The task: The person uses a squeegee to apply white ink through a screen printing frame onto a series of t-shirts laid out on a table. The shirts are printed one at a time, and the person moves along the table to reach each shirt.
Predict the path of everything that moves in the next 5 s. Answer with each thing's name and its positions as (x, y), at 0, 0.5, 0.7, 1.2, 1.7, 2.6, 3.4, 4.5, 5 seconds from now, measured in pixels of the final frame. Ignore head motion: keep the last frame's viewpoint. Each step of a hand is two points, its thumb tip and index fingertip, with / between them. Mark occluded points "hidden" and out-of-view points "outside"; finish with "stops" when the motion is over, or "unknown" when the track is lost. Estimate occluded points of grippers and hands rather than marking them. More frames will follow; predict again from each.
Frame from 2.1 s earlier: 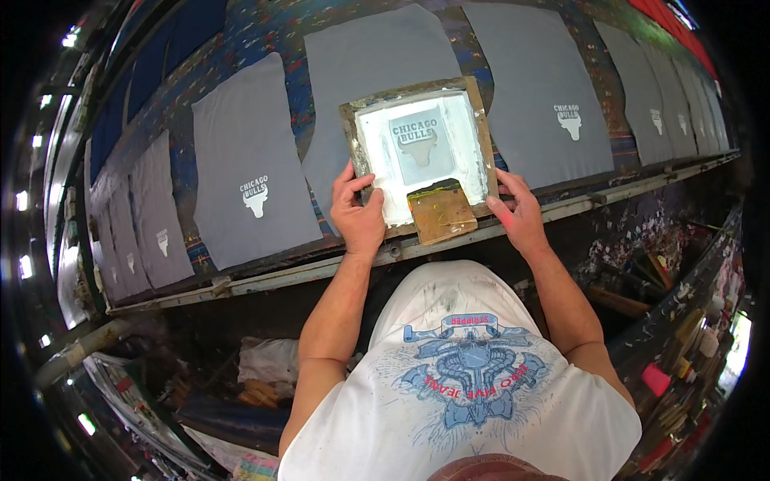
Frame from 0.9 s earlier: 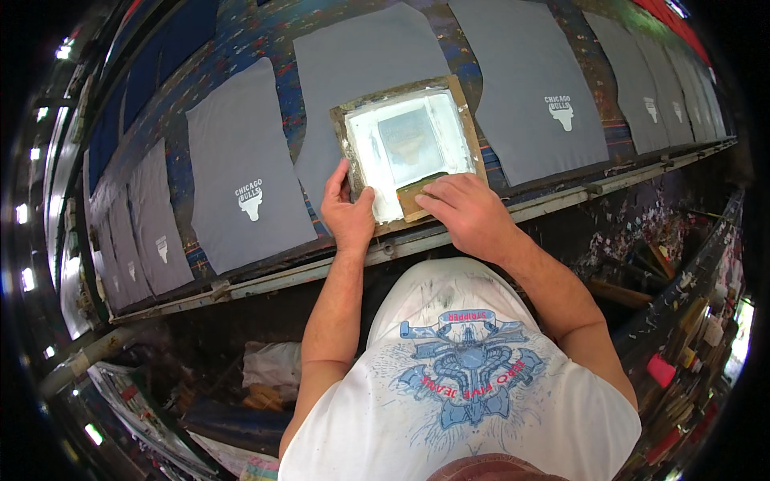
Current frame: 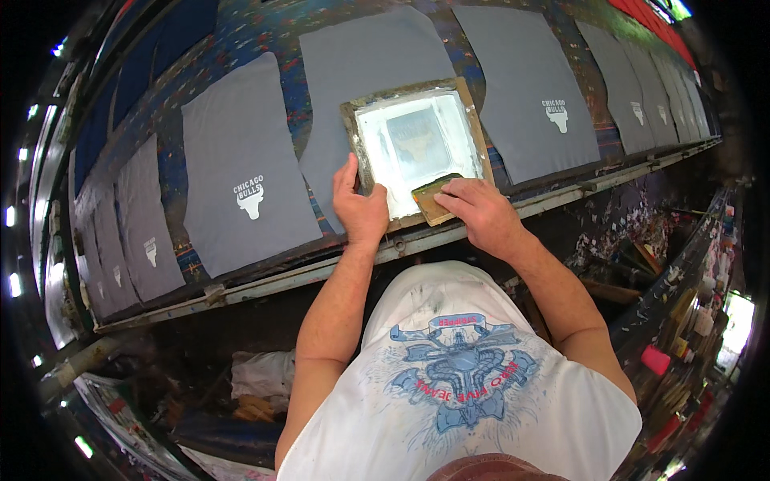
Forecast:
wooden screen printing frame: (416, 150) (407, 127) (430, 112) (390, 126) (414, 138) (390, 169) (114, 353) (153, 396) (116, 341)
wooden squeegee: (438, 200) (419, 153) (421, 110) (408, 146) (434, 202) (132, 302) stops
left hand: (375, 184)/(351, 154) (366, 162)/(342, 132) (389, 147)/(368, 117) (347, 165)/(324, 138) (363, 183)/(335, 153) (311, 258)/(261, 230) (127, 392)/(118, 388) (162, 432)/(148, 423) (114, 370)/(105, 362)
right hand: (463, 211)/(443, 196) (443, 149)/(418, 131) (452, 93)/(428, 79) (416, 138)/(386, 128) (455, 218)/(431, 191) (368, 39)/(386, 65) (169, 192)/(185, 167) (218, 430)/(209, 423) (132, 390)/(119, 372)

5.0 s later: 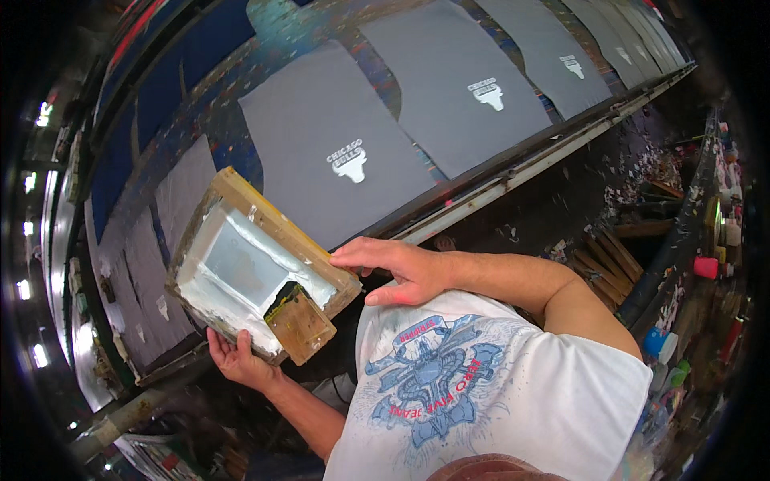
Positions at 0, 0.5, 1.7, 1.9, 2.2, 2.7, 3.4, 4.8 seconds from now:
wooden screen printing frame: (255, 265) (182, 230) (266, 154) (271, 153) (277, 160) (278, 149) (290, 147) (225, 184)
wooden squeegee: (300, 323) (300, 323) (300, 323) (300, 323) (300, 323) (300, 323) (319, 179) (272, 207)
left hand: (243, 332)/(211, 326) (175, 270)/(162, 264) (246, 189)/(239, 180) (252, 188)/(247, 179) (259, 194)/(254, 188) (264, 183)/(259, 177) (268, 181)/(265, 177) (213, 215)/(209, 215)
right hand: (370, 304)/(331, 261) (222, 261)/(208, 230) (324, 176)/(323, 150) (332, 177)/(331, 150) (337, 183)/(336, 156) (329, 170)/(319, 143) (303, 170)/(282, 163) (235, 214)/(215, 211)

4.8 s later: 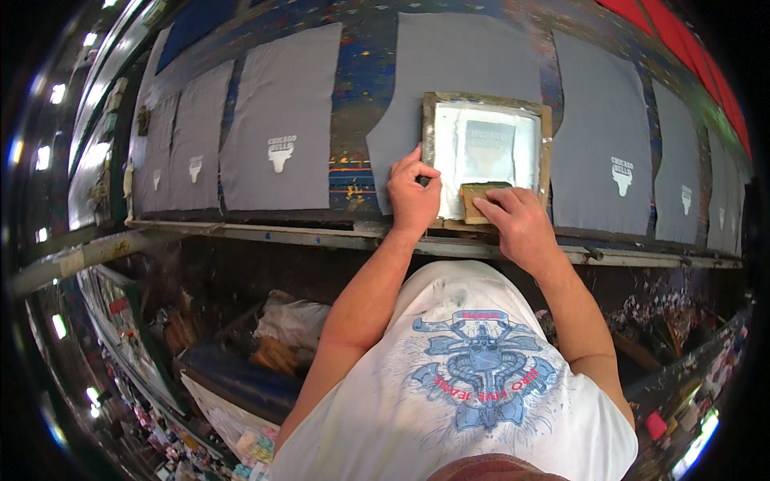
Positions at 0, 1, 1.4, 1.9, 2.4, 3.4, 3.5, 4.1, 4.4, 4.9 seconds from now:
wooden screen printing frame: (486, 160) (475, 211) (472, 222) (497, 208) (457, 212) (501, 192) (472, 232) (233, 222) (184, 217) (188, 248)
wooden squeegee: (484, 202) (477, 253) stops
left hand: (434, 177)/(433, 175) (424, 223)/(423, 223) (422, 233)/(422, 234) (448, 220)/(448, 220) (404, 226)/(404, 219) (391, 259)/(376, 259) (361, 290)/(337, 289) (228, 292)/(212, 292) (169, 261)/(164, 261) (168, 291)/(159, 288)
right hand: (503, 223)/(483, 200) outside outside (537, 458)/(518, 470) (465, 144)/(468, 114) (537, 74)/(522, 79) (542, 82)/(528, 76) (583, 82)/(574, 73) (375, 210)/(375, 201) (366, 304)/(360, 283)

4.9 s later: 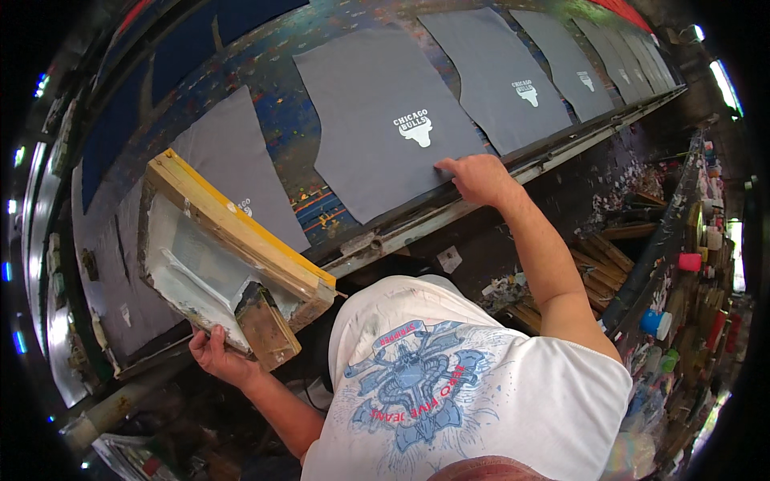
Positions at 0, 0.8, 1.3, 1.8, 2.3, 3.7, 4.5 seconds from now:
wooden screen printing frame: (229, 255) (326, 259) (259, 286) (123, 311) (102, 295) (120, 283) (127, 271)
wooden squeegee: (267, 327) (267, 327) (267, 327) (267, 327) (267, 327) (267, 327) (124, 297)
left hand: (215, 330)/(201, 331) (327, 348)/(308, 357) (265, 364)/(247, 369) (124, 351)/(117, 352) (98, 326)/(93, 326) (120, 297)/(116, 295) (123, 288)/(119, 286)
right hand: (456, 180)/(441, 165) (528, 169)/(514, 158) (495, 166)/(482, 157) (180, 296)/(171, 292) (131, 315)/(124, 311) (134, 309)/(136, 285) (133, 311)/(123, 302)

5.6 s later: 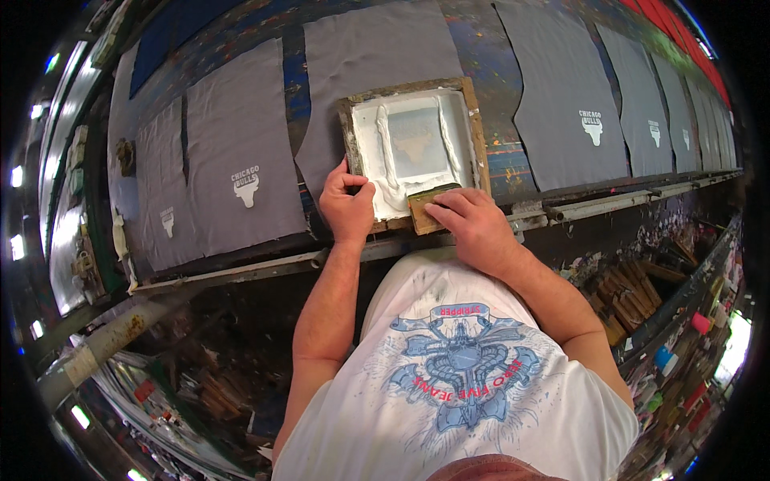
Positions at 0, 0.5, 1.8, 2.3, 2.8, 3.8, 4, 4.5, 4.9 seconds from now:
wooden screen printing frame: (413, 150) (400, 145) (387, 155) (295, 214) (216, 247) (214, 409) (297, 381) (193, 360) (121, 281)
wooden squeegee: (433, 208) (427, 205) (400, 166) (400, 227) stops
left hand: (369, 183)/(364, 182) (358, 175)/(353, 174) (346, 182)/(342, 182) (265, 242)/(245, 219) (199, 272)/(188, 262) (208, 413)/(186, 404) (282, 433)/(256, 430) (200, 407)/(185, 405) (115, 311)/(108, 307)
right hand: (451, 225)/(432, 206) (442, 209)/(416, 193) (402, 178)/(378, 166) (310, 269)/(287, 242) (183, 181)/(221, 163) (428, 450)/(432, 407) (593, 333)/(594, 311) (300, 402)/(283, 397) (125, 323)/(114, 304)

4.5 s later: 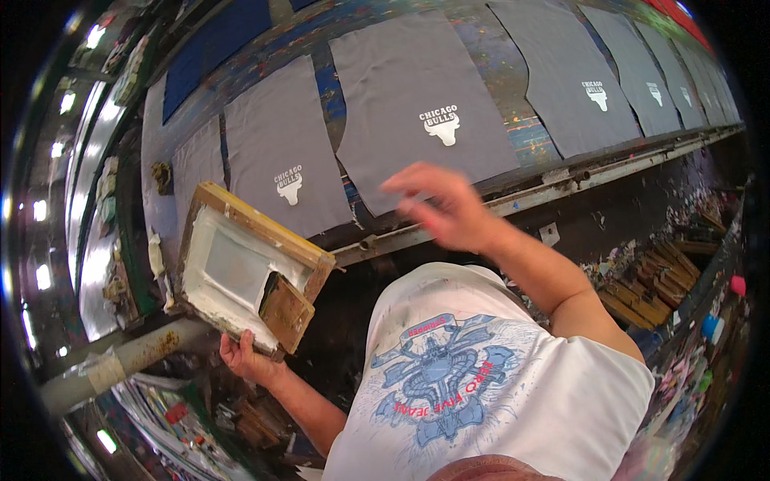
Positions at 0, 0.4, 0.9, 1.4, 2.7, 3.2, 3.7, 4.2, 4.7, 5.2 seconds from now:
wooden screen printing frame: (249, 267) (165, 245) (144, 238) (156, 227) (175, 209) (166, 217) (164, 212) (168, 213) (171, 211) (158, 219)
wooden squeegee: (285, 313) (285, 313) (285, 313) (285, 313) (161, 229) (154, 236) (152, 226) (149, 204) (159, 226) (150, 239)
left hand: (244, 331)/(224, 331) (153, 277)/(145, 273) (146, 253)/(141, 248) (157, 240)/(154, 237) (169, 225)/(166, 224) (162, 231)/(160, 231) (160, 227)/(158, 227) (163, 228)/(161, 228) (166, 226)/(164, 226) (156, 233)/(152, 226)
right hand: (403, 208)/(387, 189) (165, 268)/(157, 247) (150, 261)/(149, 245) (162, 249)/(161, 235) (168, 232)/(164, 227) (162, 240)/(157, 234) (160, 230)/(155, 225) (157, 202)/(153, 200) (165, 229)/(161, 225) (149, 224)/(147, 215)

